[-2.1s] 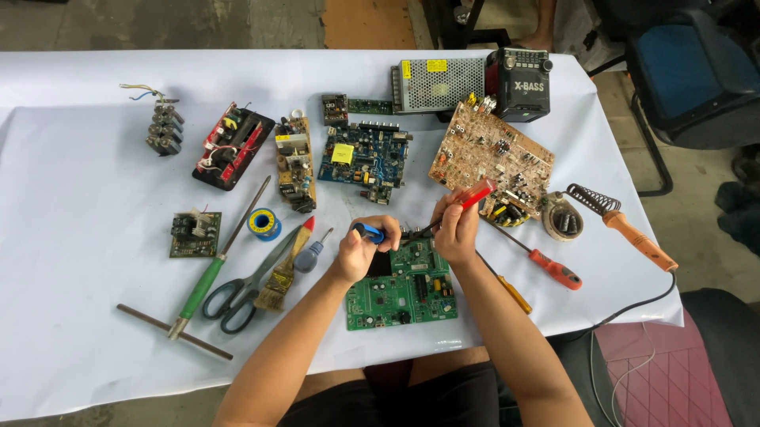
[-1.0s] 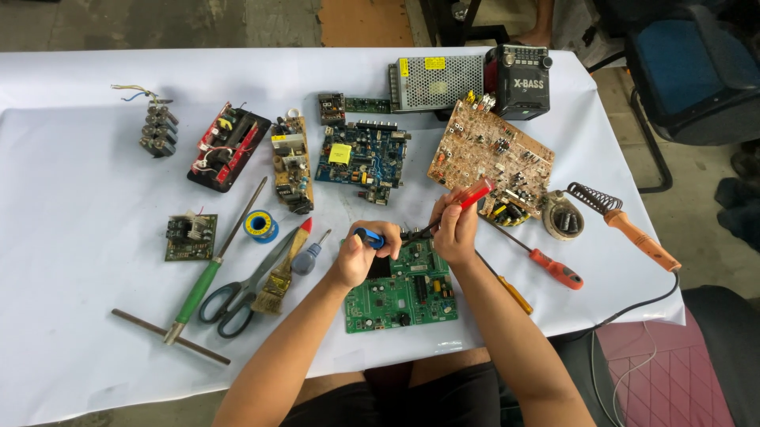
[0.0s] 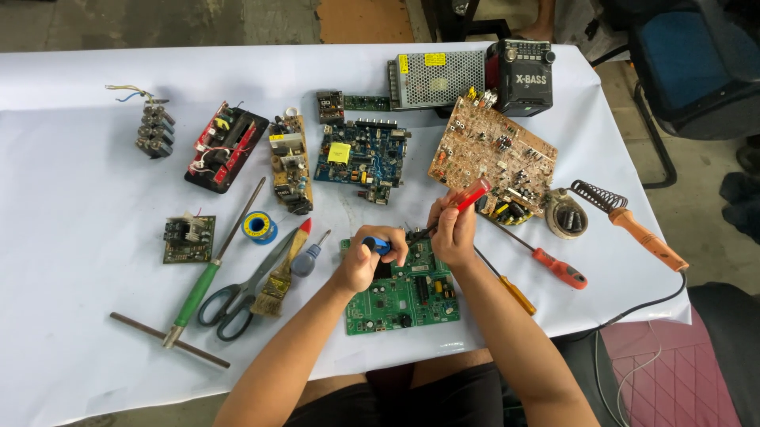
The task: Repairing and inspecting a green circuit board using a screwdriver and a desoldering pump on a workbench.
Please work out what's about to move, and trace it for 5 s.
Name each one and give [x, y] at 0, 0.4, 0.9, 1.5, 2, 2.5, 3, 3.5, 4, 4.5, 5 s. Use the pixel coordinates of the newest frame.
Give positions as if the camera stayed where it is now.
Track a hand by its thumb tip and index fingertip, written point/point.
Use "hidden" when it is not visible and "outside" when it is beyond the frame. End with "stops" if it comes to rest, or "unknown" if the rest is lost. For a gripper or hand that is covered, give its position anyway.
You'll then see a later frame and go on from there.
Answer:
blue and silver desoldering pump: [380, 247] [372, 241] [375, 241] [361, 231] [378, 239] [386, 244] [370, 233] [372, 236] [374, 238] stops
left hand: [360, 249]/[402, 266] [346, 239]/[392, 261] [351, 238]/[396, 260] [331, 222]/[389, 247] [350, 230]/[401, 258] [367, 240]/[412, 263] [341, 226]/[395, 253] [338, 227]/[393, 253] [343, 232]/[396, 257] [346, 237]/[397, 257] [348, 242]/[398, 261]
right hand: [456, 209]/[441, 202] [461, 210]/[446, 201] [458, 211]/[444, 203] [468, 209]/[452, 199] [469, 210]/[453, 200] [466, 211]/[449, 201] [475, 206]/[454, 199] [458, 206]/[442, 201] stops

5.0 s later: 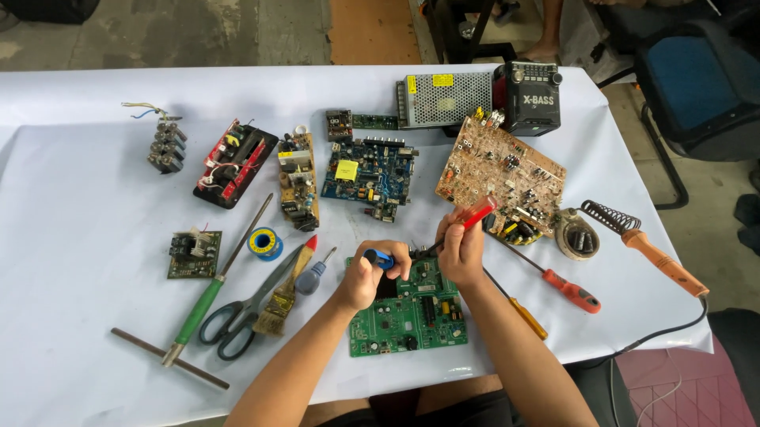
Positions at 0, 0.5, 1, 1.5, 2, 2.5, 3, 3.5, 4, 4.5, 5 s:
blue and silver desoldering pump: [384, 260] [380, 259] [357, 252] [376, 263] [386, 268] [383, 264] [315, 312] outside outside [324, 359] [335, 247]
screwdriver with translucent red handle: [458, 230] [471, 227] [494, 227] [463, 227] [477, 225] [473, 223] [474, 231] [469, 233] [476, 231] stops
left hand: [355, 261]/[405, 281] [350, 260]/[401, 278] [320, 253]/[385, 273] [347, 258]/[402, 282] [365, 275]/[411, 287] [362, 274]/[408, 284] [301, 375]/[349, 322] outside outside [336, 397]/[340, 361] [311, 232]/[348, 258]
right hand: [463, 226]/[449, 219] [482, 223]/[467, 214] [509, 225]/[494, 211] [475, 220]/[459, 214] [489, 218]/[472, 211] [479, 218]/[463, 212] [487, 221]/[471, 215] [484, 221]/[473, 219] [491, 218]/[480, 217] [495, 221]/[481, 214] [491, 223]/[472, 215]

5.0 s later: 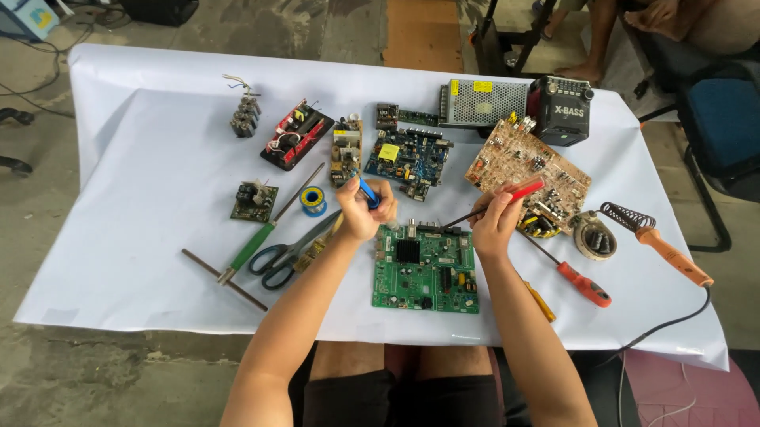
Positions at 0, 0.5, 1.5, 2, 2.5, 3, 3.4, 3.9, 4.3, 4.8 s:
blue and silver desoldering pump: [370, 198] [370, 202] [476, 380] [470, 378] [469, 381] [466, 384] [443, 360] [385, 219] [403, 210] [412, 212]
left hand: [353, 179]/[379, 211] [351, 184]/[383, 217] outside outside outside outside [448, 419]/[432, 425] [407, 227]/[428, 224] [407, 199]/[423, 218] [428, 214]/[425, 214]
right hand: [509, 197]/[494, 191] [500, 199]/[487, 192] [493, 203]/[491, 199] [495, 204]/[491, 201] [497, 205]/[494, 199] [499, 203]/[494, 200] [499, 201]/[494, 199] [514, 203]/[498, 198] [511, 196]/[497, 194] [502, 194]/[492, 189]

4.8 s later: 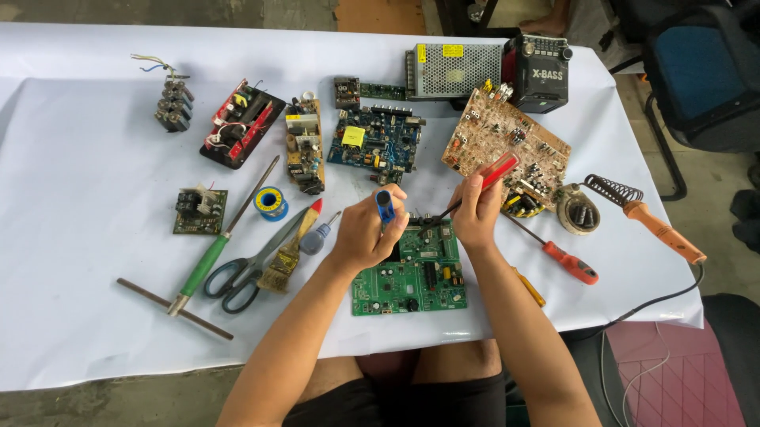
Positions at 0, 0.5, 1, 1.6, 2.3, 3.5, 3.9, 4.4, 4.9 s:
right hand: [482, 179]/[471, 173] [477, 180]/[465, 177] [466, 178]/[456, 179] stops

